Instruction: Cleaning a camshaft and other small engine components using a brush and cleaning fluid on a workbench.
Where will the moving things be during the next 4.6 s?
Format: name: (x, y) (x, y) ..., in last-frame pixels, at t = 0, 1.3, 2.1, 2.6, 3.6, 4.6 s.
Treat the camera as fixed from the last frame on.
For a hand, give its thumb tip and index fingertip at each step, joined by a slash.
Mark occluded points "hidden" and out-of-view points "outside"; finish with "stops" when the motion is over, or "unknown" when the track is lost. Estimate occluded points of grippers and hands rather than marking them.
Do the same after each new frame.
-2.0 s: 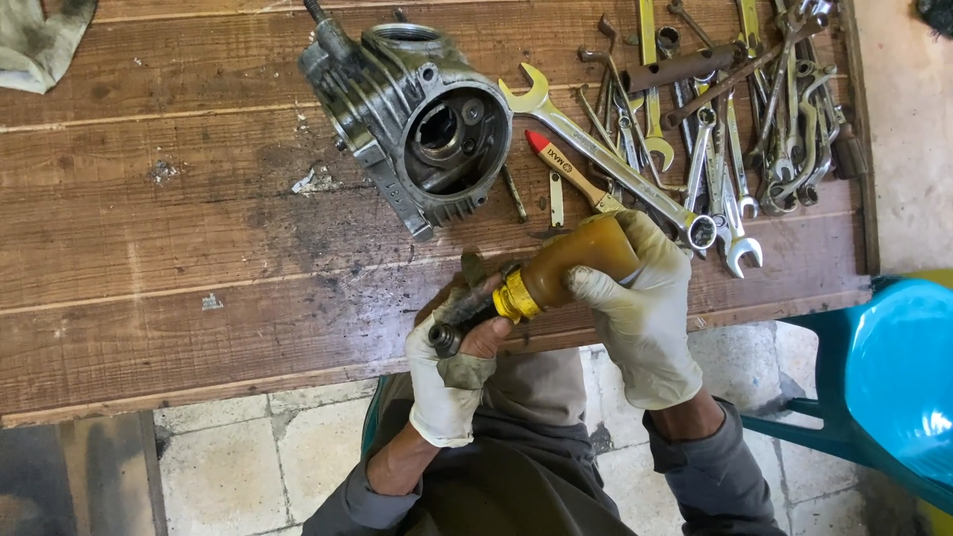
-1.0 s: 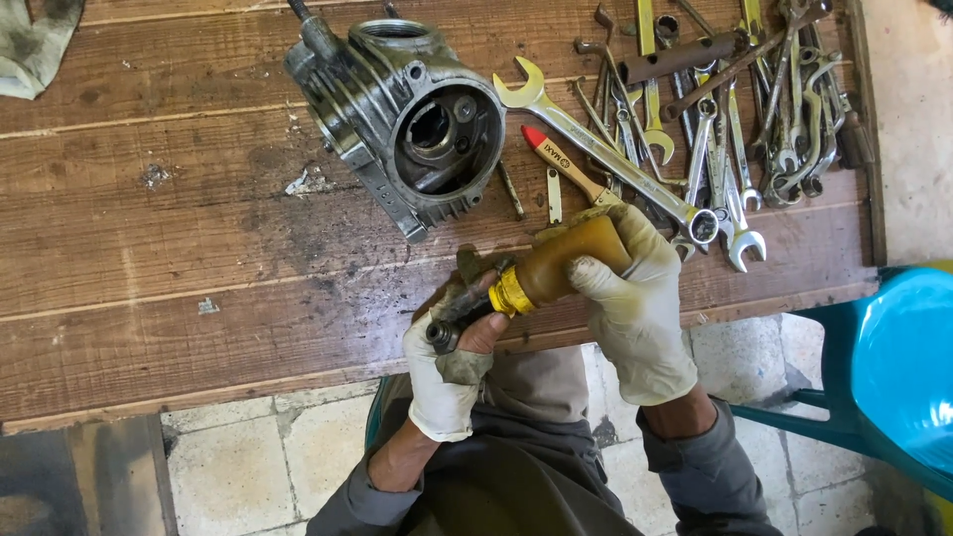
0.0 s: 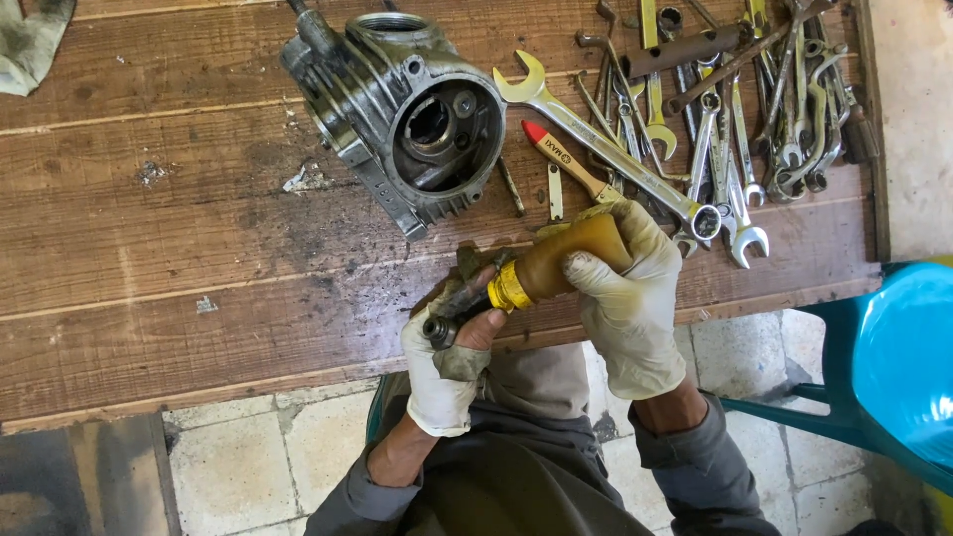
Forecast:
amber squeeze bottle with yellow cap: (557, 261) (560, 264) (559, 260) (561, 261) (575, 299) (569, 293)
steel camshaft: (462, 307) (459, 305) (460, 303) (460, 302) (481, 308) (473, 299)
left hand: (522, 308)/(489, 270) (515, 305)/(486, 264) (500, 316)/(502, 281) (473, 299)/(491, 277) (523, 325)/(521, 284) (515, 317)/(511, 281)
right hand: (568, 255)/(593, 222) (574, 264)/(604, 217) (600, 241)/(605, 205) (574, 261)/(601, 224) (591, 324)/(567, 268) (576, 311)/(572, 286)

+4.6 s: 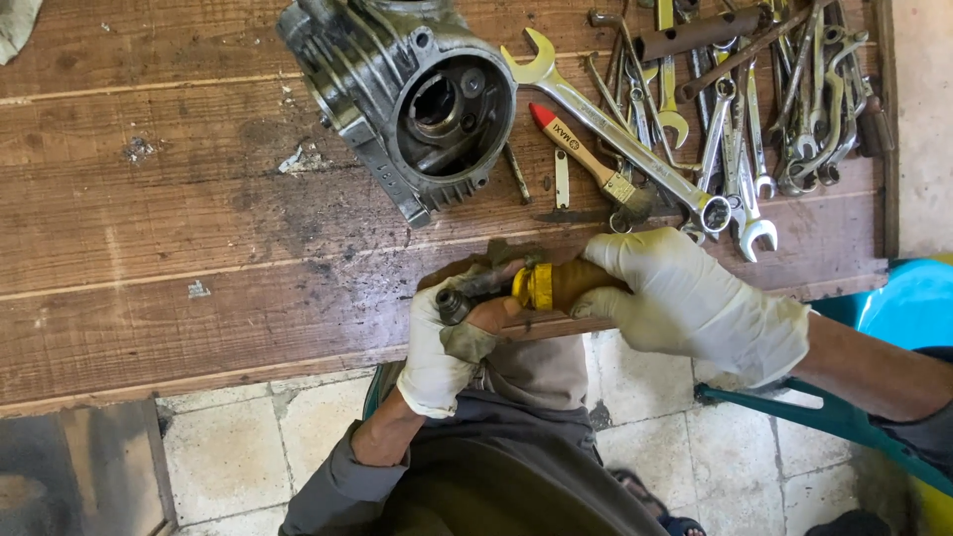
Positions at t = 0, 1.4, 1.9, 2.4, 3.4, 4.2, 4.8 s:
amber squeeze bottle with yellow cap: (576, 283) (608, 266) (602, 265) (664, 304) (637, 270) (631, 265) (634, 259)
steel camshaft: (478, 287) (465, 288) (473, 289) (508, 295) (516, 303) (508, 299) (506, 306)
left hand: (521, 307)/(517, 270) (492, 289)/(501, 253) (509, 290)/(510, 252) (529, 305)/(536, 283) (571, 304)/(564, 250) (571, 296)/(565, 243) (569, 322)/(563, 267)
right hand: (583, 302)/(580, 277) (626, 291)/(627, 208) (609, 280)/(640, 204) (639, 336)/(691, 271) (649, 272)/(685, 230) (651, 251)/(663, 231) (674, 224)/(634, 210)

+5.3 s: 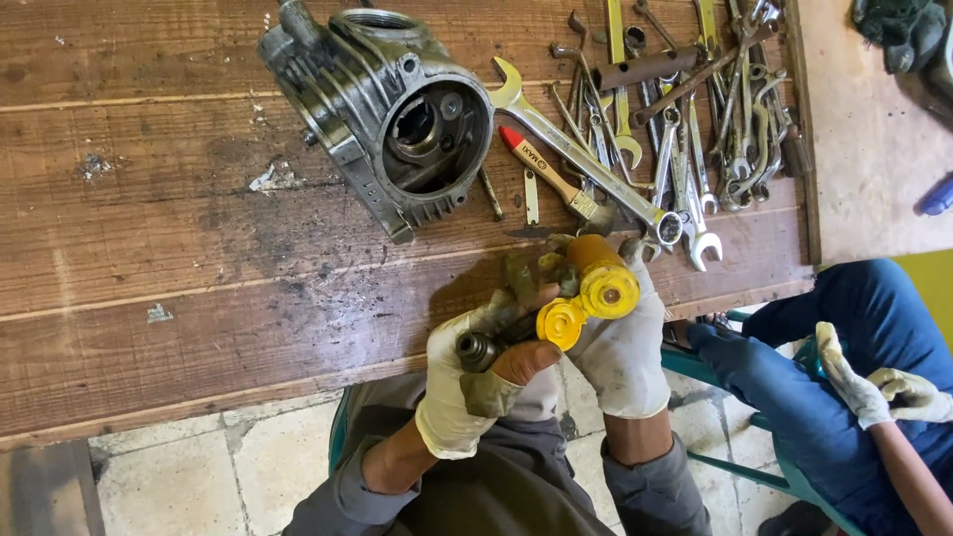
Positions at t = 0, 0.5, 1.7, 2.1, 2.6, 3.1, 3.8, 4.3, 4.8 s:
amber squeeze bottle with yellow cap: (599, 275) (572, 299) (510, 302) (524, 296) (516, 290) (532, 301) (535, 305) stops
steel camshaft: (494, 335) (483, 341) (477, 311) (491, 303) (484, 296) (497, 302) stops
large combination wrench: (582, 158) (582, 158) (582, 158) (582, 158) (580, 146) (583, 156) (594, 153) (605, 145) (606, 150)
thin bent metal rod: (578, 134) (578, 134) (578, 134) (578, 134) (578, 134) (596, 150) (615, 148) (622, 153) (616, 159)
left hand: (553, 351)/(544, 291) (539, 366)/(526, 287) (501, 284)/(510, 258) (512, 280)/(528, 252) (487, 246)/(522, 246) (509, 258)/(537, 255) (513, 283)/(530, 258) (526, 324)/(520, 257) (524, 318)/(521, 256)
right hand: (637, 251)/(572, 251) (594, 256)/(542, 257) (686, 160)/(682, 144) (730, 148)/(719, 134) (668, 220)/(669, 206) (639, 224)/(652, 200) (670, 202)/(688, 198) (685, 205)/(698, 179) (664, 203)/(678, 187)

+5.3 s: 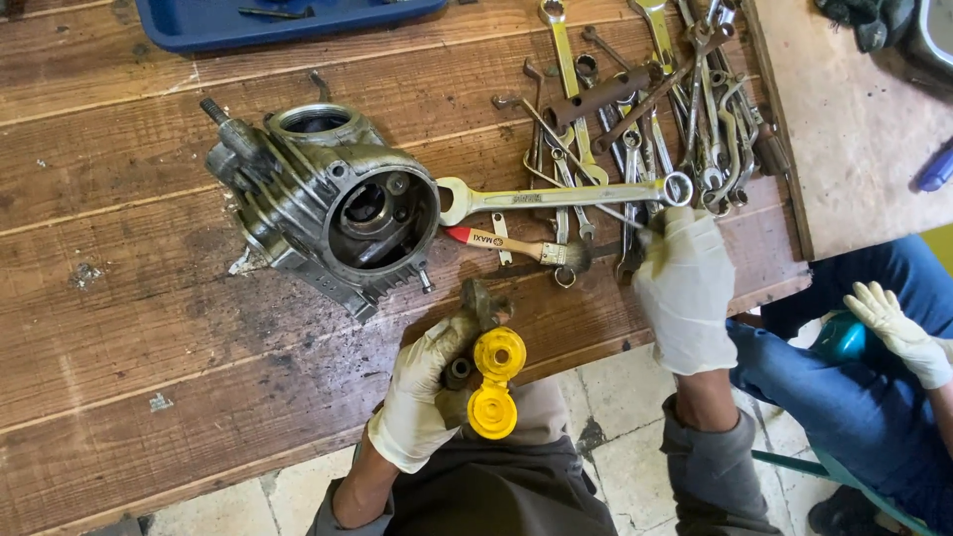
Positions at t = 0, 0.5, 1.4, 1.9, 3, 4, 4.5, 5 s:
amber squeeze bottle with yellow cap: (497, 362) (498, 358) (504, 356) (505, 355) (504, 353) (510, 359) (554, 275) outside
steel camshaft: (462, 363) (461, 361) (471, 356) (469, 356) (468, 353) (469, 353) (449, 352) (433, 326)
large combination wrench: (564, 197) (555, 161) stops
thin bent metal rod: (588, 198) (623, 160) (652, 163) stops
left hand: (467, 321)/(500, 310) (501, 363)/(490, 316) (488, 361)/(490, 310) (493, 365)/(484, 315) (509, 362)/(498, 312) (506, 366)/(486, 300) (488, 373)/(468, 319) (473, 345)/(464, 299)
right hand: (650, 233)/(659, 226) (685, 161)/(681, 145) (511, 361)/(519, 335) (542, 345)/(519, 343) (544, 334)/(513, 335) (531, 374)/(511, 298) (563, 294)/(577, 162) outside

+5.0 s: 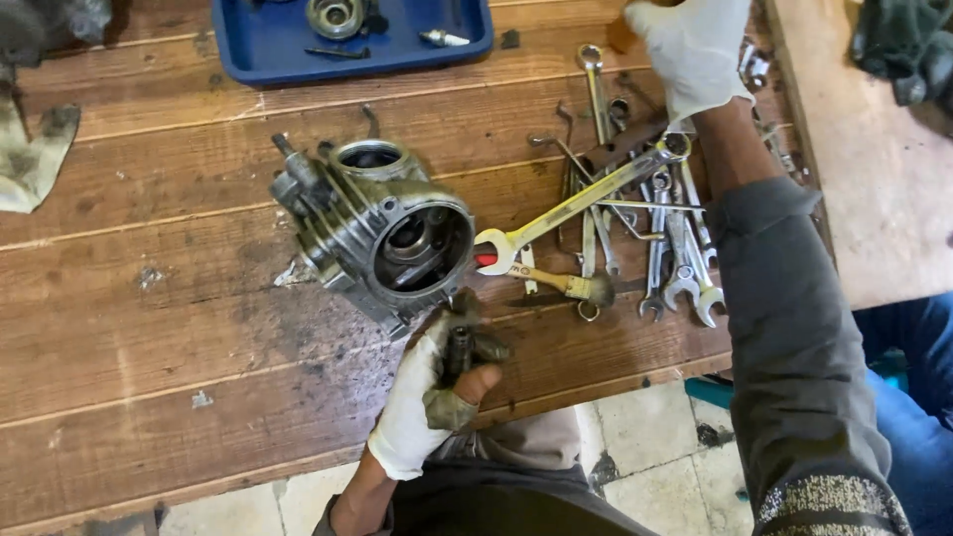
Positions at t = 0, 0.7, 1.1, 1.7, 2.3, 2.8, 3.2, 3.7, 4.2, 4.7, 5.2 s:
amber squeeze bottle with yellow cap: (625, 30) outside stops
steel camshaft: (460, 348) (509, 362) (598, 322) (535, 243) (515, 220) (517, 217) (520, 216) (524, 210) (552, 223) (539, 216) (539, 202)
left hand: (498, 370)/(491, 325) (524, 385)/(529, 330) (591, 346)/(635, 276) (584, 286)/(568, 175) (534, 239)/(525, 160) (573, 236)/(553, 195) (555, 241)/(554, 173) (557, 228)/(571, 141) (563, 240)/(588, 115) (583, 262)/(584, 87) (578, 242)/(572, 44)
right hand: (626, 10)/outside (735, 158)/(775, 97) (706, 288)/(780, 248) (615, 193)/(633, 209) (600, 226)/(588, 226) (608, 204)/(599, 210) (619, 209)/(616, 215) (542, 255)/(569, 222) (621, 216)/(649, 186) (630, 270)/(601, 141) (616, 188)/(641, 161)

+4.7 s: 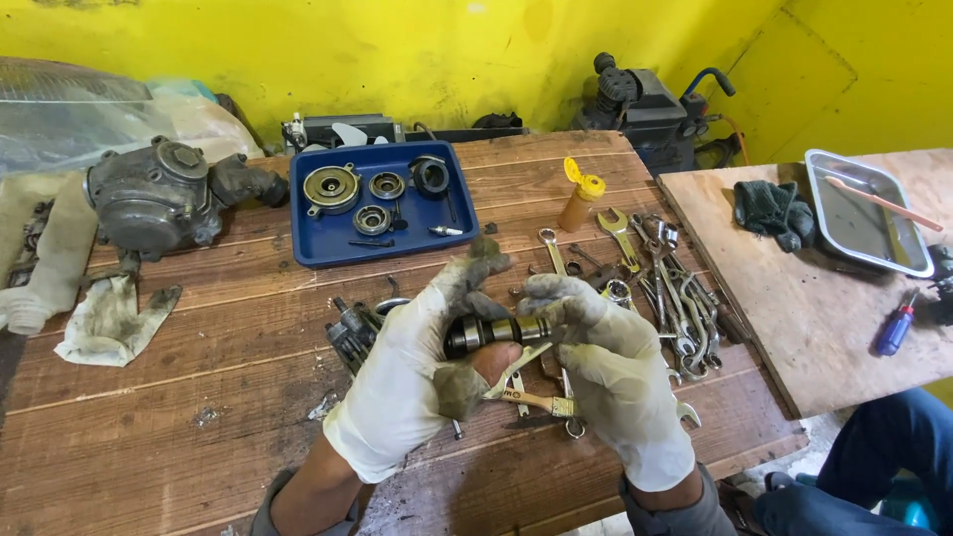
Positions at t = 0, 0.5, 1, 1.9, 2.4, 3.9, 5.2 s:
steel camshaft: (499, 331) (496, 321) (485, 304) (489, 336) (493, 333) (512, 320) (508, 324)
left hand: (520, 349)/(513, 265) (518, 341)/(504, 247) (510, 320)/(498, 241) (483, 363)/(505, 267) (493, 348)/(507, 260) (496, 317)/(511, 247) (494, 335)/(504, 239)
right hand: (556, 360)/(533, 290) (553, 317)/(553, 299) (554, 351)/(544, 313) (530, 410)/(530, 334) (537, 372)/(527, 328) (556, 361)/(545, 291) (567, 360)/(544, 303)

